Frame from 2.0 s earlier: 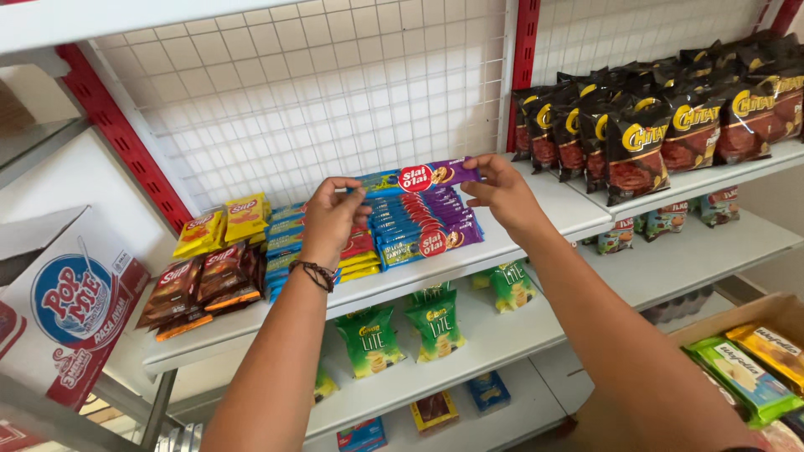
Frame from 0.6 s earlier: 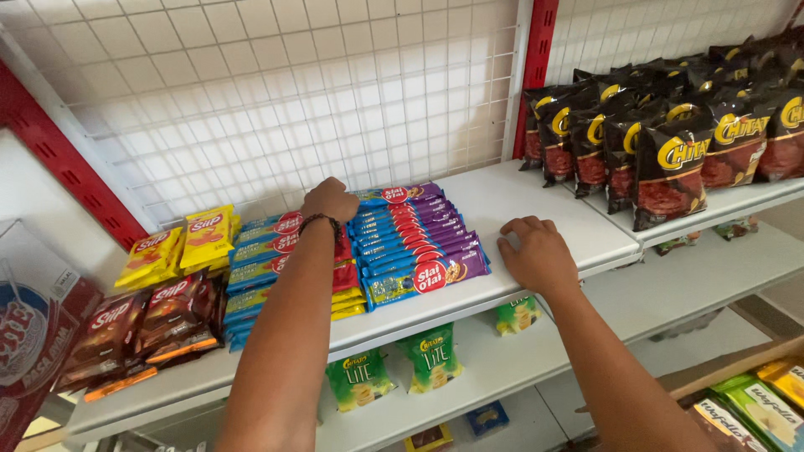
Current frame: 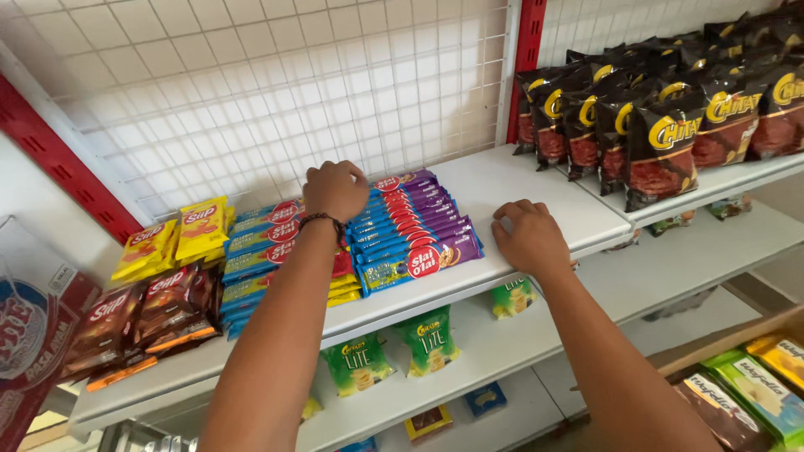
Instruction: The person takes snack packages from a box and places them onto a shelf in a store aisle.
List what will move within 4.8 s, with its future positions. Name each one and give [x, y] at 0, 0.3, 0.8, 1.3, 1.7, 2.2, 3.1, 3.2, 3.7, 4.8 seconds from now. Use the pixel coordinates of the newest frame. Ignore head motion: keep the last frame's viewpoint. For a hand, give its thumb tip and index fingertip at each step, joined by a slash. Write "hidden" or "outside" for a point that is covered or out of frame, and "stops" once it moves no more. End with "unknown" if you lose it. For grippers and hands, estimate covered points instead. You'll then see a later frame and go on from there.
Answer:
blue and purple Slai O'lai biscuit pack: hidden hidden outside outside outside outside outside outside outside [565, 365]
left hand: [360, 182]/[360, 181] [478, 259]/[481, 246] outside outside outside outside outside outside outside [495, 386]/[476, 366]
right hand: [497, 225]/[498, 218] [503, 235]/[504, 229] outside outside outside outside outside outside outside [670, 409]/[691, 366]

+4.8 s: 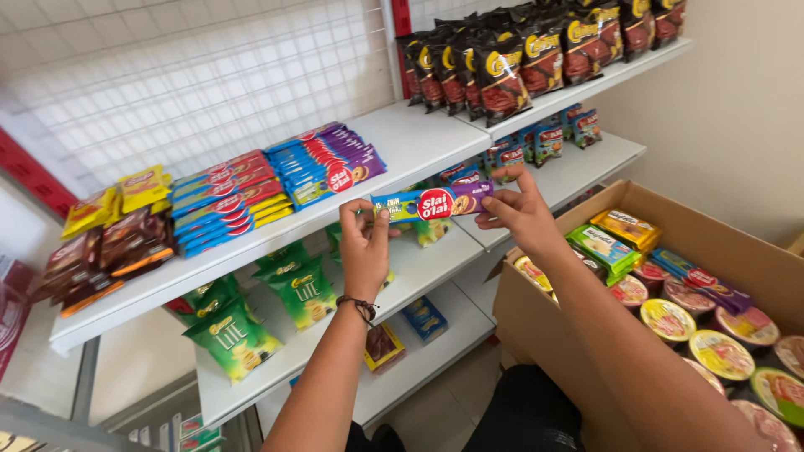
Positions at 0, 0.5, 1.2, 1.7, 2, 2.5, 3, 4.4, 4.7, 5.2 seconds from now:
blue and purple Slai O'lai biscuit pack: [433, 203] [390, 201] [379, 193] [347, 165] [302, 117] [308, 119] [310, 133] stops
left hand: [383, 213]/[371, 206] [338, 213]/[334, 206] [325, 211]/[325, 205] [302, 180]/[294, 165] [264, 134]/[254, 122] [277, 124]/[272, 118] [279, 137]/[276, 133] [382, 193]/[380, 174] [404, 200]/[399, 179] [575, 262]/[582, 249]
right hand: [486, 201]/[495, 175] [437, 192]/[437, 192] [422, 192]/[424, 173] [387, 154]/[387, 138] [395, 133]/[394, 123] [390, 149]/[393, 144] [388, 150]/[391, 144] [396, 160]/[397, 154] [431, 198]/[426, 173] [619, 273]/[616, 268]

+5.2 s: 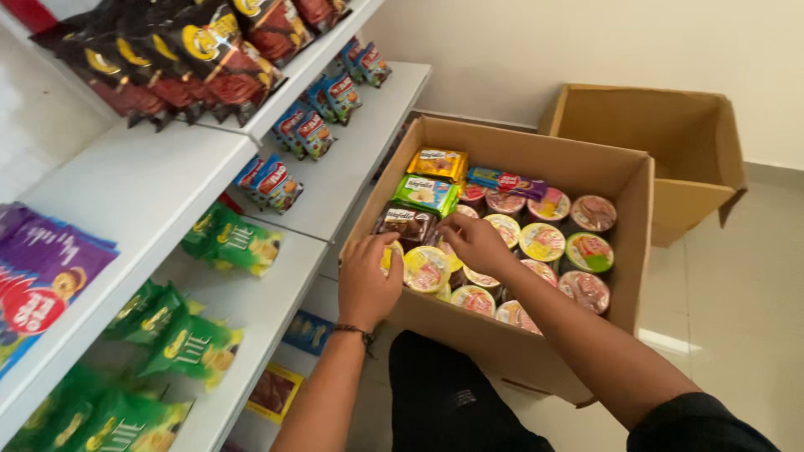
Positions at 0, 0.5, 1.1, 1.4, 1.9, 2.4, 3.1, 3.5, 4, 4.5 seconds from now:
blue and purple Slai O'lai biscuit pack: [506, 181] [506, 181] [505, 180] [505, 176] [506, 178] [506, 159] [352, 193] [198, 288] [97, 366] [71, 394]
left hand: [397, 253]/[398, 235] [455, 256]/[452, 247] [455, 254]/[453, 247] [455, 251]/[453, 246] [451, 246]/[451, 242] [448, 255]/[447, 248] [289, 267]/[272, 254] [124, 357]/[72, 353] outside outside
right hand: [443, 232]/[439, 226] [519, 222]/[517, 223] [539, 187]/[547, 192] [525, 177]/[540, 187] [535, 180]/[541, 179] [541, 162]/[547, 159] [402, 178]/[402, 166] [257, 248]/[252, 232] [157, 302]/[153, 283] [127, 317]/[125, 306]

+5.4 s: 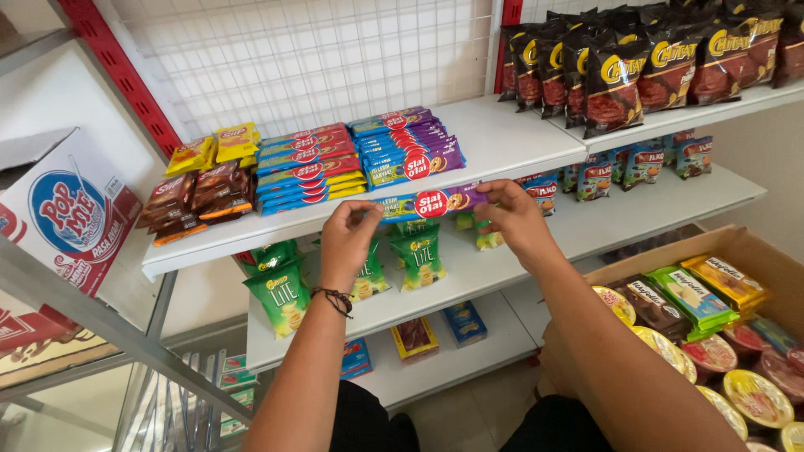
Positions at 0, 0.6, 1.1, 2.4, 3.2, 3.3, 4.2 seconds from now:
blue and purple Slai O'lai biscuit pack: [430, 203] [403, 122] [394, 122] [405, 144] stops
blue and purple Slai O'lai biscuit pack: [779, 336] [779, 336] [779, 336] [779, 336] [779, 336] [779, 336] outside
left hand: [382, 209]/[376, 205] [360, 140]/[358, 129] [361, 137]/[361, 129] [521, 252]/[527, 254] [734, 418]/[724, 413] [727, 417]/[708, 414] [721, 418]/[714, 410]
right hand: [475, 209]/[479, 190] [445, 125]/[446, 110] [439, 114]/[431, 108] [642, 277]/[628, 277] outside outside outside

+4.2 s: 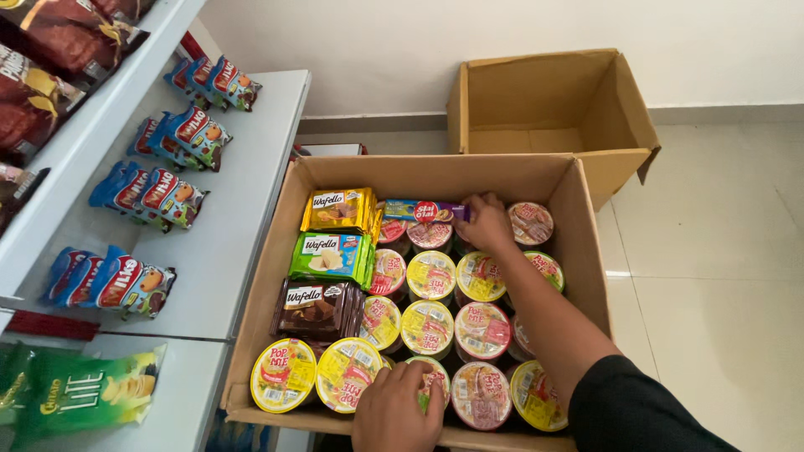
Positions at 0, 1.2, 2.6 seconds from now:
blue and purple Slai O'lai biscuit pack: [425, 211] [357, 280] hidden
left hand: [437, 384]/[429, 374] outside/[299, 442] unknown
right hand: [454, 219]/[465, 204] [428, 267]/[435, 250] unknown

